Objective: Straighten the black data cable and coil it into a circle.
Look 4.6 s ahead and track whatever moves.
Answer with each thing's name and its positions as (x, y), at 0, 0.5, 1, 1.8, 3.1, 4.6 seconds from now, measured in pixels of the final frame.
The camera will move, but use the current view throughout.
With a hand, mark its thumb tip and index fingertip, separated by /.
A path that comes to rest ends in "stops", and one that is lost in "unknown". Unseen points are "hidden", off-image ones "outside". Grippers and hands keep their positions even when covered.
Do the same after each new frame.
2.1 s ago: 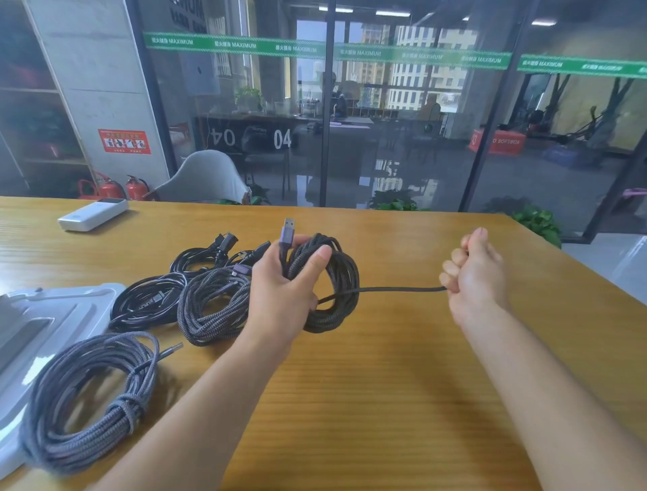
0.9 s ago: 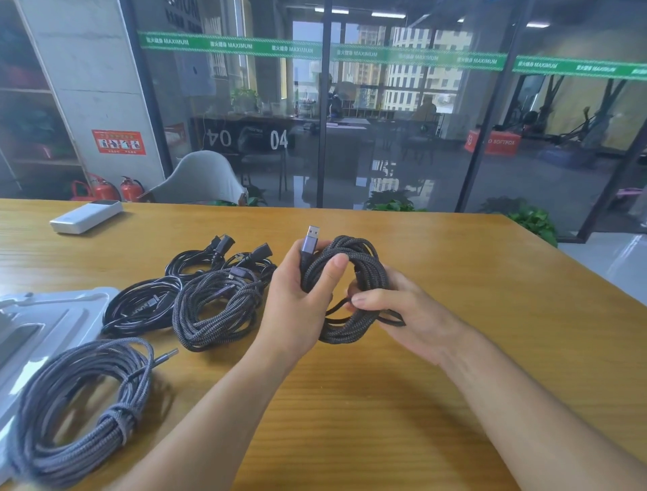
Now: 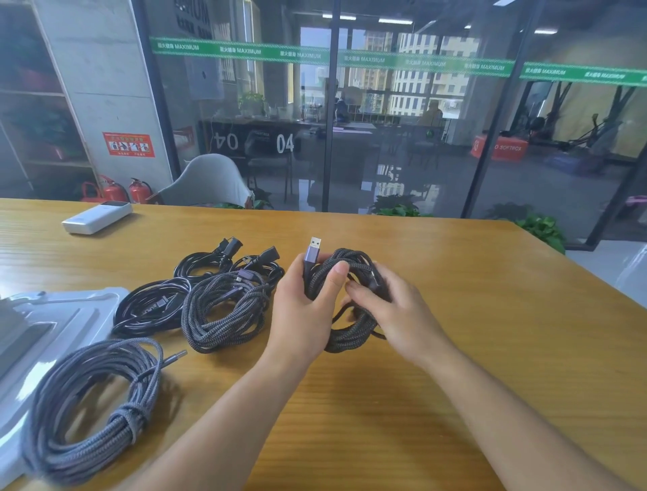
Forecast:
black braided USB cable: (349, 299) (338, 287) (377, 298) (379, 301) (346, 317) (329, 267)
left hand: (342, 262)/(337, 261) (329, 250)/(321, 249) (331, 263)/(358, 260) (344, 288)/(375, 291) (341, 293)/(325, 270) (161, 151)/(122, 157)
right hand: (350, 280)/(345, 270) (412, 248)/(400, 271) (444, 244)/(422, 264) (435, 249)/(419, 268) (365, 279)/(372, 253) (201, 149)/(202, 136)

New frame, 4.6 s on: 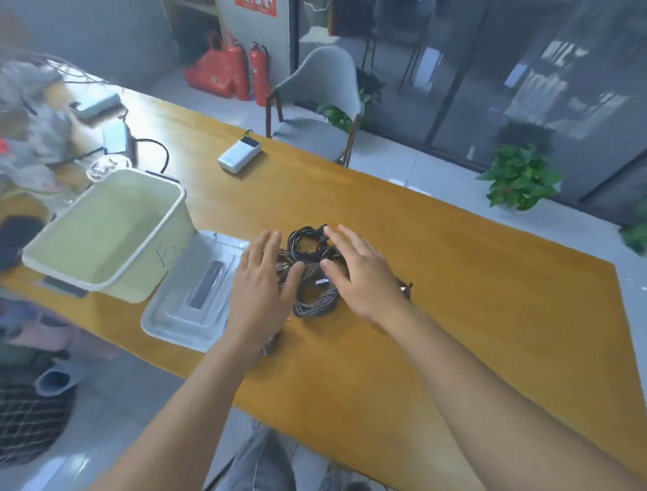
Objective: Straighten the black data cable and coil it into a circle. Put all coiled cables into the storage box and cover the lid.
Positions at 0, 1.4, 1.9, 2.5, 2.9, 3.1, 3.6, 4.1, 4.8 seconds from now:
black braided USB cable: (402, 291) (402, 291) (402, 291) (402, 291) (402, 291) (402, 291) (377, 294) (387, 309) (446, 270)
dark gray braided cable coil: (314, 292) (314, 292) (314, 292) (314, 292) (314, 292) (314, 292) (314, 292) (336, 303) (380, 247)
cream plastic storage box: (111, 235) (100, 179) (319, 161) (465, 238) (463, 243) (449, 252) stops
left hand: (300, 260)/(276, 232) (81, 242)/(41, 213) (268, 196)/(264, 161) (407, 230)/(421, 203) (401, 230)/(408, 204) (371, 248)/(371, 218) (336, 299)/(311, 262) (342, 326)/(344, 274) (385, 272)/(391, 213)
right hand: (323, 257)/(325, 224) (191, 181)/(182, 156) (378, 189)/(390, 162) (498, 282)/(521, 271) (499, 276)/(524, 268) (414, 281)/(432, 268) (351, 305)/(387, 272) (373, 327)/(394, 291) (425, 289)/(462, 250)

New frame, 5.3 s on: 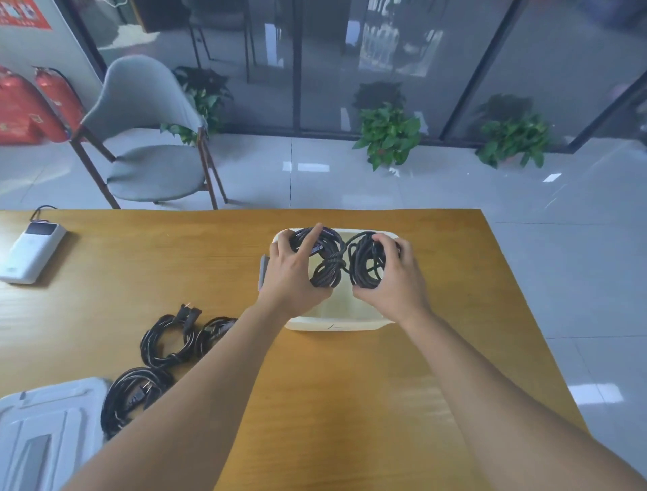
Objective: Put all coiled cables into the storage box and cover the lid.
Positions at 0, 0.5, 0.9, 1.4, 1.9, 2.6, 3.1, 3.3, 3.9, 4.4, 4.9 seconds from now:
black braided USB cable: (369, 259) (353, 296) (346, 300) (342, 310) (341, 326) stops
dark gray braided cable coil: (319, 256) (314, 297) (312, 302) (312, 311) (303, 320) (303, 320) (303, 320) (303, 320) (303, 320) (303, 320) hidden
large black power cord coil: (134, 401) (134, 401) (134, 401) (134, 401) (134, 401) (134, 401) (147, 394) (145, 393) (163, 391) (169, 390) (187, 324)
small black power cord coil: (215, 335) (215, 335) (215, 335) (215, 335) (215, 335) (215, 335) (216, 347) (215, 349) (214, 371) (194, 379) (234, 318)
left hand: (330, 285)/(318, 222) (324, 324)/(315, 263) (325, 328)/(305, 267) (335, 336)/(306, 279) (301, 322)/(277, 268) (168, 415)/(103, 358) (166, 411)/(126, 364) (164, 411)/(125, 362) (180, 413)/(146, 362) (177, 419)/(155, 363) (189, 363)/(167, 297)
right hand: (354, 289)/(374, 238) (344, 323)/(354, 274) (343, 325)/(346, 281) (324, 341)/(344, 291) (296, 302)/(324, 252) (173, 380)/(186, 315) (203, 376)/(208, 319) (201, 379)/(208, 320) (201, 403)/(203, 344) (178, 412)/(184, 345) (219, 351)/(226, 284)

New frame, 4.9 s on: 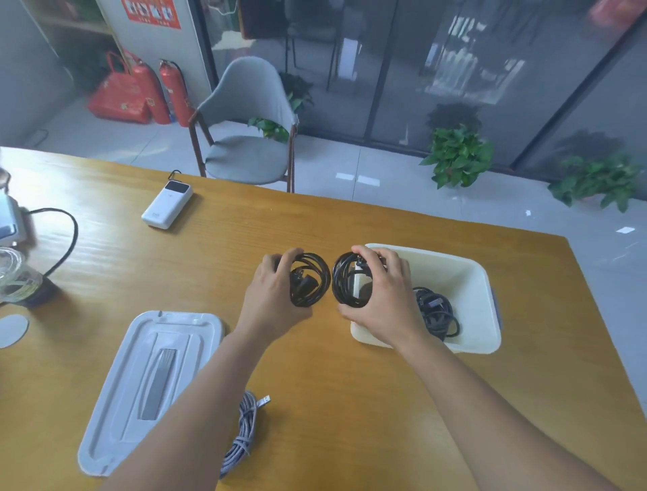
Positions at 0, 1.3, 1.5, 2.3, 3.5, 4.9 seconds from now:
light gray braided cable coil: (239, 433) (239, 433) (239, 433) (239, 433) (252, 336) (282, 280)
large black power cord coil: (305, 279) (404, 294) (403, 295) hidden (376, 298) (376, 298)
small black power cord coil: (356, 279) (430, 310) (432, 310) (440, 306) stops
small black power cord coil: (273, 293) (273, 293) (273, 293) (273, 293) (273, 293) (323, 240)
left hand: (308, 311)/(300, 252) (426, 295)/(400, 265) (435, 305)/(398, 268) (358, 314)/(317, 259) (283, 351)/(239, 308) (298, 313)/(268, 251)
right hand: (339, 304)/(354, 249) (425, 302)/(431, 273) (424, 300)/(427, 274) (349, 280)/(358, 241) (275, 320)/(276, 271) (327, 269)/(333, 211)

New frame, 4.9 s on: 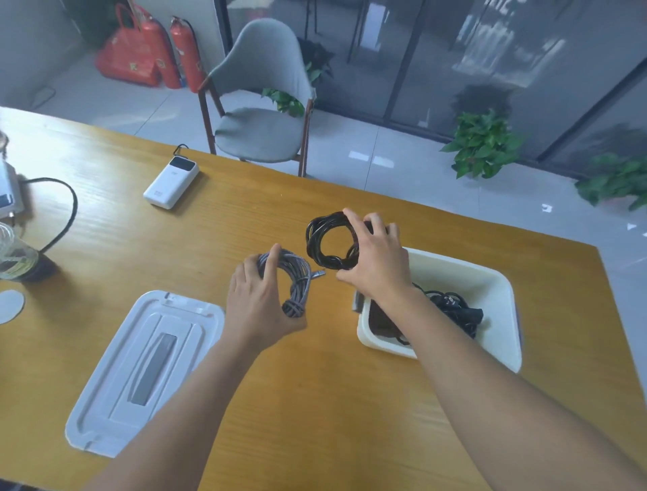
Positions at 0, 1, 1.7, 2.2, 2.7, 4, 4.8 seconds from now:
light gray braided cable coil: (287, 282) (419, 299) (414, 306) (403, 308) stops
small black power cord coil: (335, 241) (463, 318) (458, 320) (459, 333) stops
white box lid with gray handle: (150, 370) (150, 370) (150, 370) (150, 370) (150, 370) (172, 351) (370, 256)
left hand: (302, 318)/(273, 248) (430, 334)/(417, 256) (432, 327)/(412, 266) (437, 319)/(416, 247) (311, 338)/(271, 270) (144, 414)/(80, 400) (329, 289)/(294, 235)
right hand: (336, 272)/(347, 209) (463, 344)/(477, 283) (443, 320)/(451, 281) (440, 307)/(449, 268) (306, 318)/(304, 273) (219, 319)/(216, 298) (440, 278)/(441, 254)

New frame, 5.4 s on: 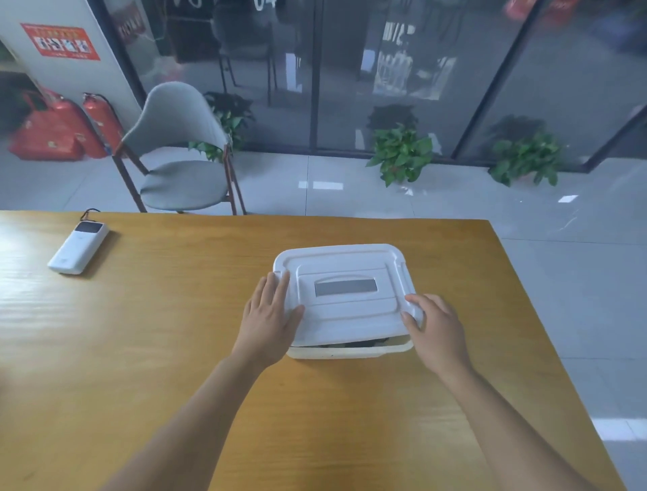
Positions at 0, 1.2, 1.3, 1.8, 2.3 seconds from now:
left hand: (299, 304)/(283, 270) (285, 309)/(264, 280) (285, 310)/(265, 279) (283, 311)/(271, 286) (313, 307)/(300, 274)
right hand: (407, 314)/(406, 300) (401, 312)/(418, 291) (402, 315)/(418, 288) (404, 315)/(408, 293) (372, 307)/(376, 277)

